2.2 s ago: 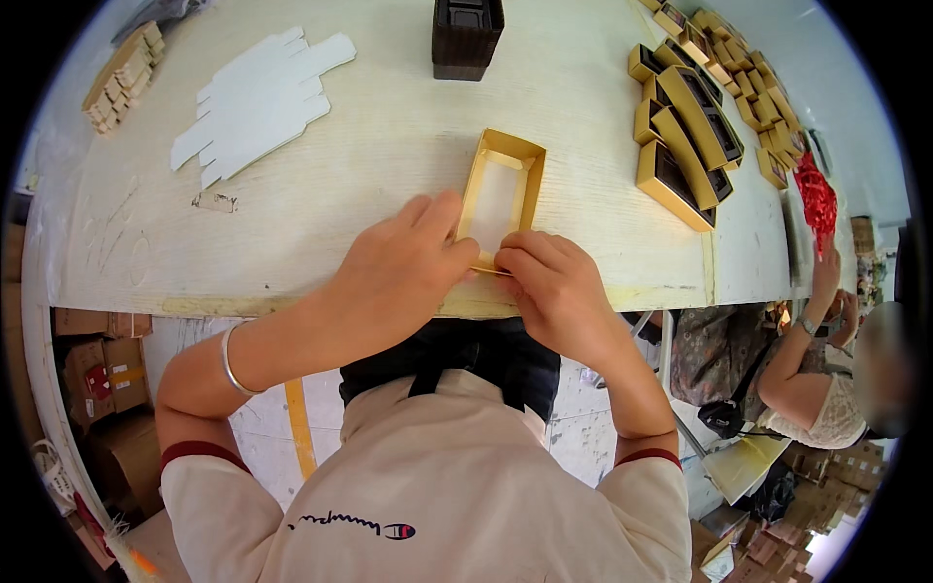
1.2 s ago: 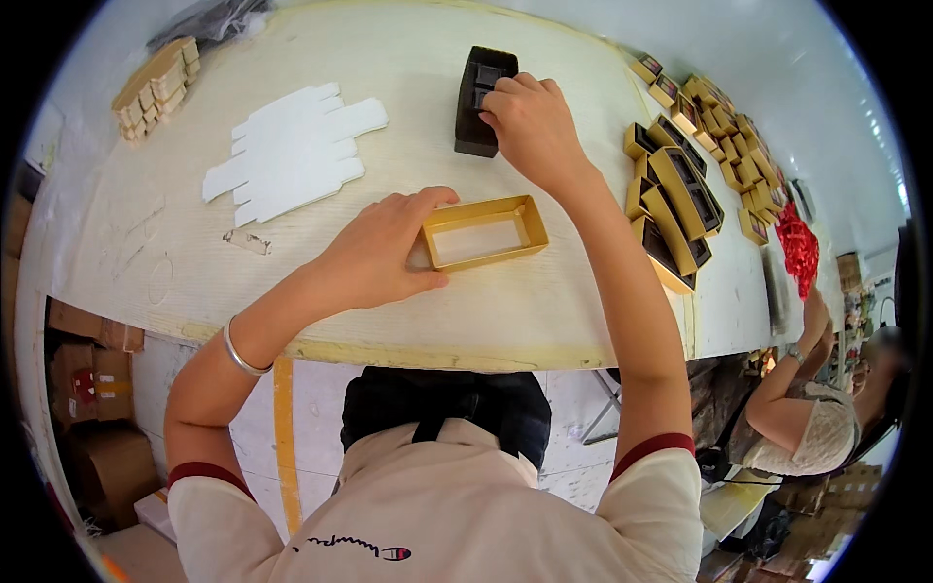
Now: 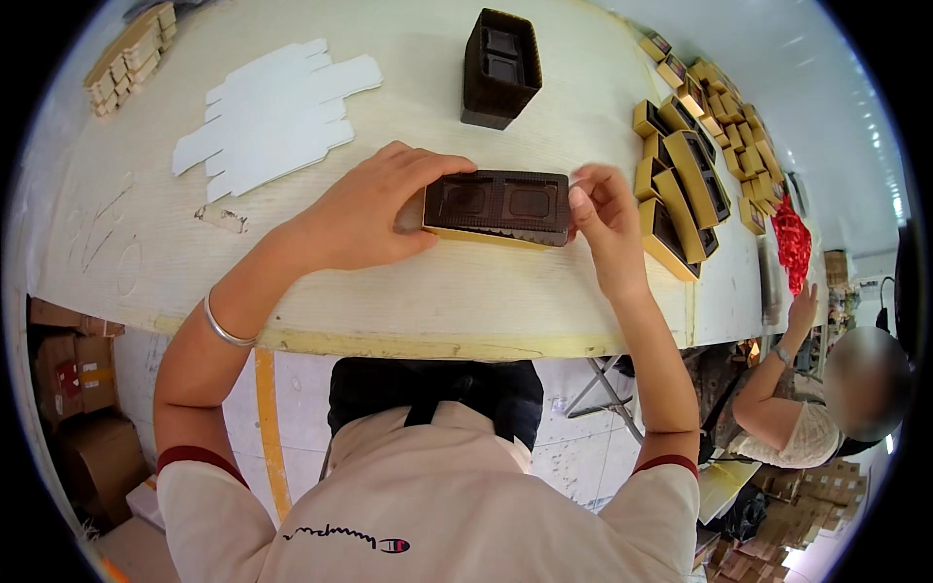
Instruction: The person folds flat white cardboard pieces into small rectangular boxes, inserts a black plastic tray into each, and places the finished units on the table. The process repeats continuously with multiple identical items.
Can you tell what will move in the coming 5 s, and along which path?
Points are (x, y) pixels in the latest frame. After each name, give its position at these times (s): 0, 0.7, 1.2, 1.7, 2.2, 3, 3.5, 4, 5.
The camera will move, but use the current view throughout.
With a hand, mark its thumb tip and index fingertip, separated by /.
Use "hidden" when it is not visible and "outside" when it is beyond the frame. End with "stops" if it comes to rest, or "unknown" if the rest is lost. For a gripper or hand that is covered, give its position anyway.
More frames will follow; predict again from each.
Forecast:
gold cardboard box: (493, 230) (464, 229) (459, 225) (450, 238) (653, 211) hidden hidden hidden hidden
black plastic tray: (497, 204) (470, 223) (464, 218) (456, 232) (672, 200) hidden hidden hidden hidden
white and gold folding cardboard box: (274, 117) (274, 117) (274, 117) (274, 117) (274, 117) (266, 123) (443, 276) (444, 289) (461, 308)
left hand: (421, 238)/(464, 170) (455, 274)/(497, 195) (461, 283)/(498, 195) (443, 278)/(471, 190) (411, 224)/(413, 130) (214, 111)/(218, 98) (446, 357)/(466, 332) (428, 383)/(430, 359) (432, 264)/(457, 260)
right hand: (573, 193)/(561, 191) (521, 262)/(496, 233) (510, 270)/(489, 250) (485, 262)/(486, 225) (663, 275)/(675, 226) (749, 225)/(766, 189) (511, 354)/(499, 343) (482, 374)/(479, 350) (513, 366)/(508, 345)

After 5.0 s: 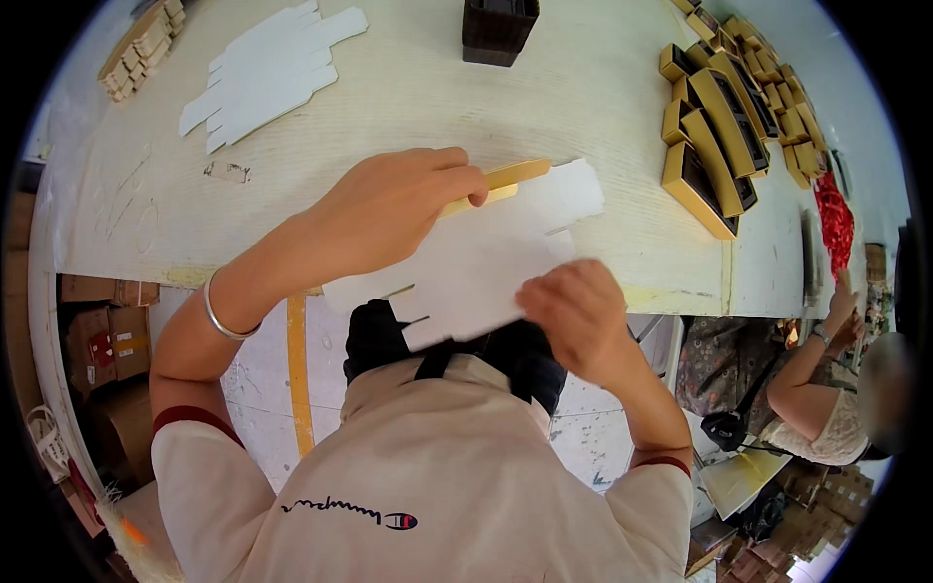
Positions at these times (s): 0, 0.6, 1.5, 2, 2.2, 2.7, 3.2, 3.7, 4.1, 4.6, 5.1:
white and gold folding cardboard box: (469, 251) (472, 251) (491, 234) (483, 215) (478, 210) (481, 188) (488, 198) (472, 202) (482, 200) (472, 200) (479, 194)
left hand: (435, 202)/(462, 198) (456, 286)/(457, 249) (421, 335)/(459, 268) (491, 291)/(476, 272) (479, 285)/(464, 273) (464, 266)/(475, 218) (444, 279)/(448, 269) (429, 285)/(454, 238) (448, 275)/(446, 247) (458, 279)/(457, 267) (474, 263)/(472, 226)
right hand: (526, 317)/(519, 292) (490, 314)/(498, 292) (508, 318)/(518, 280) (500, 296)/(507, 275) (514, 317)/(491, 278) (495, 274)/(503, 250) (491, 292)/(493, 269) (522, 286)/(505, 240) (516, 272)/(518, 261) (522, 313)/(494, 282) (503, 270)/(491, 242)

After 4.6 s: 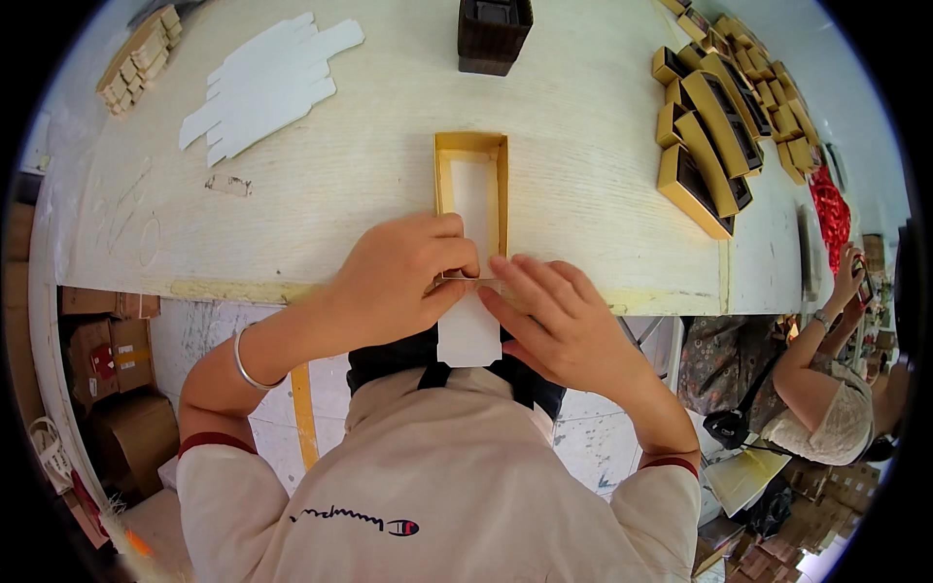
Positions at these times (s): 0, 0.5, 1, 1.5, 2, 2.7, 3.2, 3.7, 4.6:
white and gold folding cardboard box: (471, 208) (477, 203) (482, 202) (473, 222) (460, 184) (453, 195) (481, 227) (465, 242) (446, 220)
black plastic tray: (496, 10) (496, 10) (496, 10) (496, 10) (496, 10) (564, 152) (484, 201) (469, 231) (450, 211)
left hand: (459, 287)/(458, 276) (475, 271)/(471, 235) (452, 286)/(452, 273) (422, 276)/(453, 220) (409, 236)/(434, 155) (408, 247)/(436, 143) (423, 247)/(468, 156) (469, 298)/(506, 179) (460, 270)/(476, 182)
right hand: (523, 319)/(494, 289) (502, 277)/(491, 250) (499, 287)/(484, 265) (544, 251)/(524, 200) (555, 60)/(549, 17) (668, 146)/(649, 161) (549, 220)/(550, 162) (533, 267)/(522, 226) (495, 278)/(485, 223)

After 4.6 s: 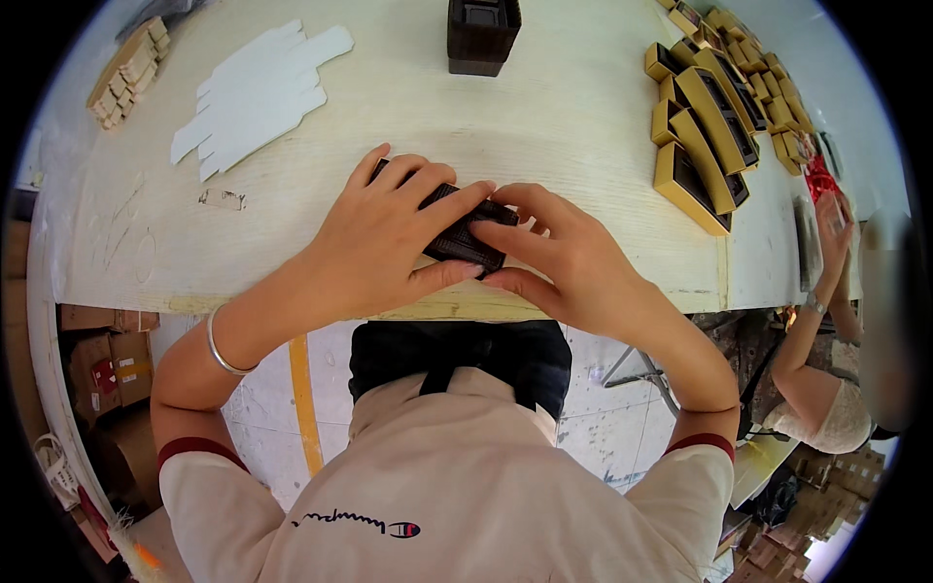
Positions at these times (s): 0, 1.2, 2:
white and gold folding cardboard box: (442, 230) (696, 180) (704, 174)
black plastic tray: (445, 222) (710, 167) (716, 161)
left hand: (457, 278)/(470, 190) (415, 222)/(426, 161) (243, 168)/(250, 151)
right hand: (493, 286)/(481, 232) (726, 216)/(734, 184) (573, 191)/(559, 159)

